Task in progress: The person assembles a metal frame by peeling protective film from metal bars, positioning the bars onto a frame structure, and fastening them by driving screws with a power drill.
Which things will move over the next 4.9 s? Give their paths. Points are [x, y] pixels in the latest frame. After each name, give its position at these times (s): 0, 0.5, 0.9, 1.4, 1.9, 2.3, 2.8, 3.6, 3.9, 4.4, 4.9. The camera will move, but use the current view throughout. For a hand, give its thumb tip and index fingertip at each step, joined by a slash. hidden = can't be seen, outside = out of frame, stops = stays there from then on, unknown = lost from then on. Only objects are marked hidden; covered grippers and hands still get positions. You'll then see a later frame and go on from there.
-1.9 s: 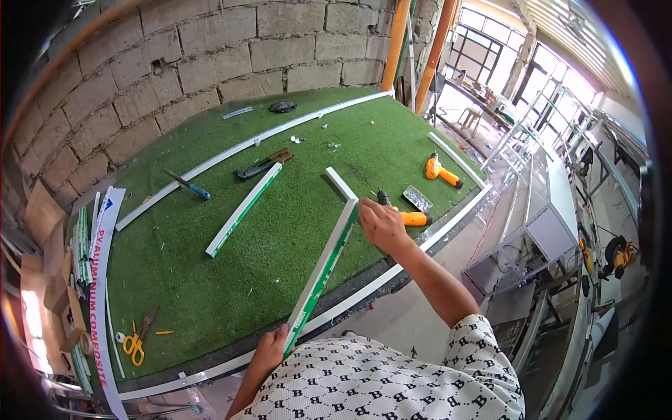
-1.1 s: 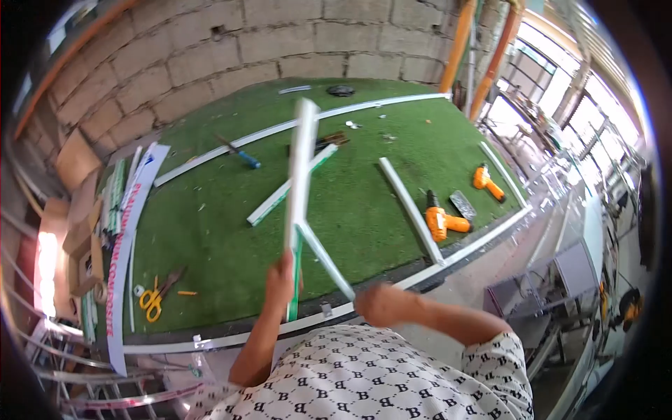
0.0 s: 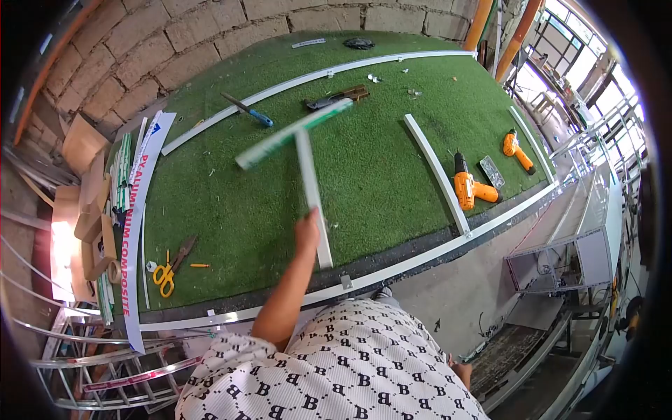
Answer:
white metal bar: [312, 194] [315, 198] [326, 208] [326, 209] [321, 199] [319, 203] [325, 207] [327, 209] [329, 208] [321, 203] [322, 200]
white metal bar with green film: [293, 131] [258, 136] [258, 136] [258, 136] [258, 136] [258, 136] [258, 136] [258, 136] [258, 136] [258, 136] hidden
orange cordless drill: [514, 149] [514, 149] [514, 149] [514, 149] [514, 149] [514, 149] [514, 149] [514, 149] [514, 149] [512, 147] [531, 148]
left hand: [312, 207]/[319, 221] [327, 220]/[325, 228] [338, 232]/[325, 228] [340, 300]/[337, 258] [332, 292]/[329, 277] [338, 295]/[330, 262] [342, 300]/[341, 257] [344, 298]/[341, 262] [340, 302]/[340, 260] [338, 306]/[333, 268] [340, 305]/[343, 262]
right hand: [454, 363]/[452, 367] [457, 357]/[461, 363] [454, 360]/[456, 361] [391, 280]/[390, 264] [332, 254]/[337, 226] [337, 261]/[344, 230] [367, 291]/[361, 276] [379, 289]/[376, 272] [453, 235]/[454, 221] [519, 159]/[519, 156] [528, 160]/[529, 157]

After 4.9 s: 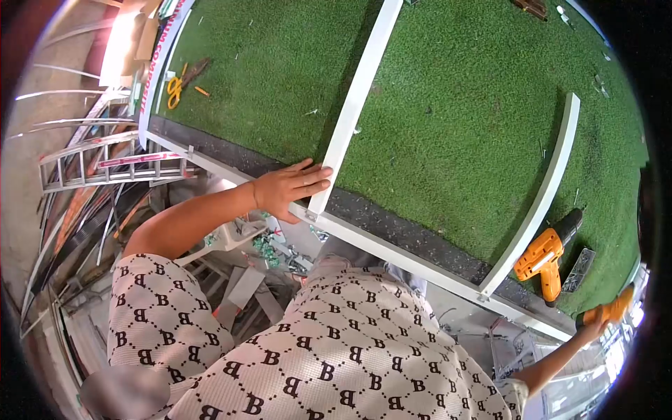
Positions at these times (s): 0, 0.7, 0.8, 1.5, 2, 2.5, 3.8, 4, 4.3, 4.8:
white metal bar: [359, 89] [338, 90] [336, 89] [334, 91] [333, 93] [335, 100] [339, 92] [340, 94] stops
orange cordless drill: [615, 308] [287, 285] [282, 281] [269, 265] [255, 256] [251, 255] [245, 235] [250, 230] [254, 234] [250, 229]
right hand: [603, 310]/[606, 307] [311, 304]/[327, 279] [296, 304]/[313, 273] [282, 292]/[299, 262] [268, 285]/[287, 255] [273, 282]/[296, 252] [267, 264]/[291, 236] [266, 264]/[296, 232] [270, 266]/[300, 237] [270, 265]/[291, 228]

